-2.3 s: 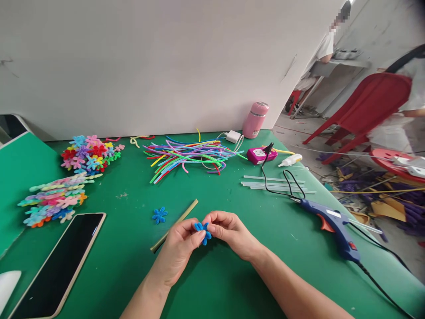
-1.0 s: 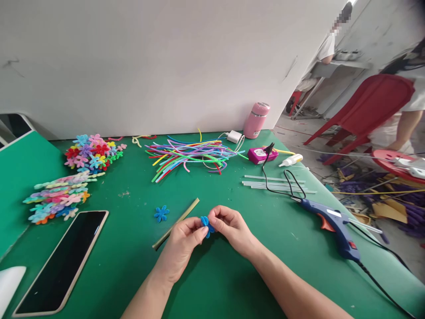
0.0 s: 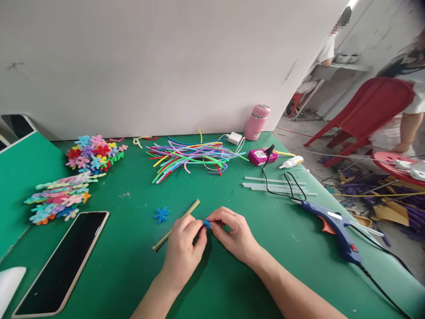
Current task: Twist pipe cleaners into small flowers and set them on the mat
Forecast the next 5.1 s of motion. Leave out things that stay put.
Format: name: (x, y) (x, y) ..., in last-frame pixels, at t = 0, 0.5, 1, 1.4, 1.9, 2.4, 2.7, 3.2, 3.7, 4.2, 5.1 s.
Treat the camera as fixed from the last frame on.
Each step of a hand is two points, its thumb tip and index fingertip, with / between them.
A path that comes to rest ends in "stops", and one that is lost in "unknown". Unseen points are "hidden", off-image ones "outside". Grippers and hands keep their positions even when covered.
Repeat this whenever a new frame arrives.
right hand: (212, 223)/(206, 224) (211, 223)/(208, 227) (209, 219)/(210, 226) (209, 217)/(210, 224) (209, 222)/(213, 228) (210, 220)/(214, 230) (211, 220)/(213, 229) (212, 218)/(214, 226) (211, 216)/(214, 229) (208, 223)/(210, 227) (213, 219)/(216, 231)

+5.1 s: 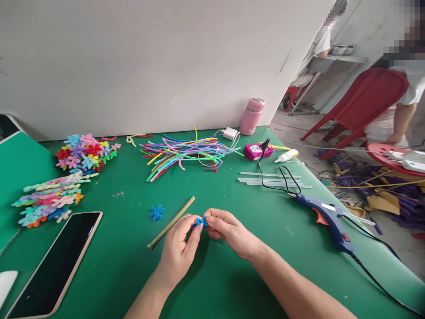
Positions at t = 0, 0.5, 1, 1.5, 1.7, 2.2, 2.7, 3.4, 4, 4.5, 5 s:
blue pipe cleaner flower: (200, 222) (199, 219) (201, 223) (208, 230) (208, 229) (203, 229) (201, 231) (200, 224) (198, 220) (196, 219) (193, 219)
left hand: (200, 226)/(206, 223) (199, 223)/(204, 222) (199, 225)/(205, 227) (204, 231)/(210, 238) (205, 230)/(209, 232) (203, 225)/(205, 233) (202, 227)/(201, 235) (200, 223)/(202, 229) (197, 223)/(196, 234) (196, 220)/(197, 229) (194, 219)/(196, 224)
right hand: (206, 215)/(209, 228) (205, 217)/(204, 210) (207, 219)/(206, 225) (207, 220)/(212, 231) (206, 219)/(211, 228) (207, 226)/(202, 223) (209, 229)/(200, 215) (208, 223)/(202, 206) (205, 221)/(201, 204) (204, 224)/(201, 206) (203, 217)/(202, 201)

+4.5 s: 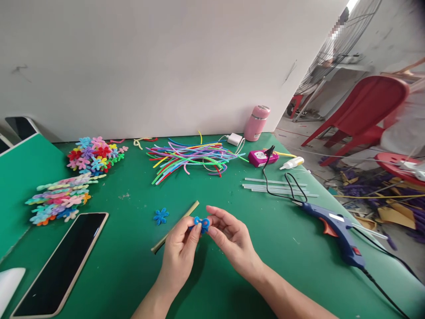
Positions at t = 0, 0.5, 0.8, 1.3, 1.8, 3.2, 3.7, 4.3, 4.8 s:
blue pipe cleaner flower: (201, 224) (198, 223) (200, 225) (203, 228) (204, 239) (209, 252) (208, 235) stops
left hand: (201, 225)/(201, 234) (199, 224)/(200, 229) (201, 222)/(203, 224) (207, 225)/(208, 228) (211, 237)/(210, 242) (216, 251)/(213, 255) (212, 233)/(212, 235) (209, 235)/(207, 240) (205, 239)/(209, 248)
right hand: (210, 230)/(206, 211) (208, 222)/(207, 206) (209, 223)/(207, 208) (212, 228)/(205, 225) (213, 236)/(210, 239) (216, 253)/(216, 250) (215, 225)/(213, 233) (211, 232)/(211, 239) (211, 232)/(217, 243)

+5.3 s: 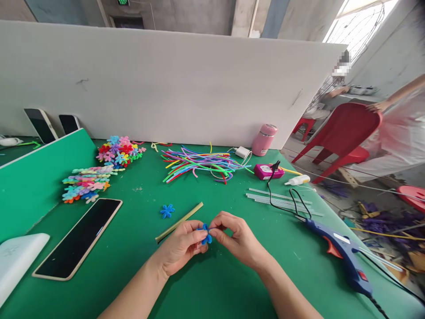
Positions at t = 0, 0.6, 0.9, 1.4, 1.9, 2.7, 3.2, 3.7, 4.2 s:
blue pipe cleaner flower: (206, 235) (206, 228) (206, 228) (205, 228) (205, 230) (206, 225) (207, 229) (206, 233) (206, 225)
right hand: (211, 232)/(210, 235) (214, 215)/(213, 231) (213, 222)/(212, 231) (212, 225)/(208, 223) (210, 229)/(208, 227) (212, 225)/(210, 221) (211, 227)/(210, 228) (210, 228)/(210, 234) (210, 223)/(209, 230)

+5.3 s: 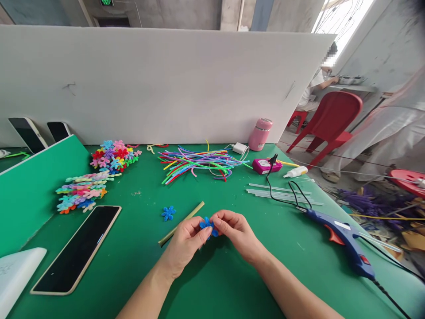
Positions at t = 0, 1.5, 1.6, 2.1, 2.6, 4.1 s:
left hand: (213, 226)/(209, 235) (214, 232)/(211, 248) (212, 227)/(208, 241) (215, 231)/(209, 243) (210, 223)/(209, 234) (214, 228)/(212, 238)
right hand: (214, 218)/(212, 226) (215, 227)/(219, 234) (213, 224)/(215, 231) (215, 226)/(221, 237) (216, 213)/(217, 227) (213, 224)/(215, 229)

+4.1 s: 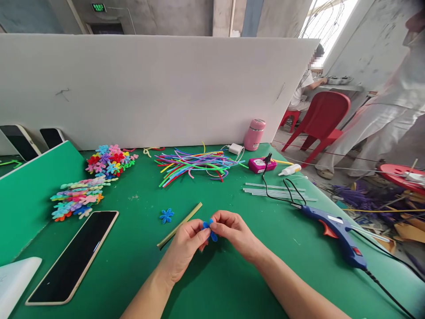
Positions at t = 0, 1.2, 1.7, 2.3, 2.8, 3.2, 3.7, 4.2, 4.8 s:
blue pipe cleaner flower: (210, 229) (204, 226) (207, 235) (207, 231) (206, 226) (203, 225) (205, 231) (206, 239) (207, 232)
left hand: (212, 227)/(210, 238) (202, 217)/(204, 234) (210, 228)/(205, 245) (209, 223)/(207, 236) (206, 222)/(207, 231) (200, 216)/(202, 231) (212, 228)/(211, 239) (215, 238)/(206, 250) (204, 222)/(205, 239)
right hand: (211, 223)/(212, 229) (207, 227)/(211, 236) (210, 233)/(218, 242) (211, 218)/(216, 230) (212, 215)/(212, 227) (208, 222)/(212, 231) (210, 231)/(216, 239) (213, 239)/(218, 245) (211, 222)/(214, 233)

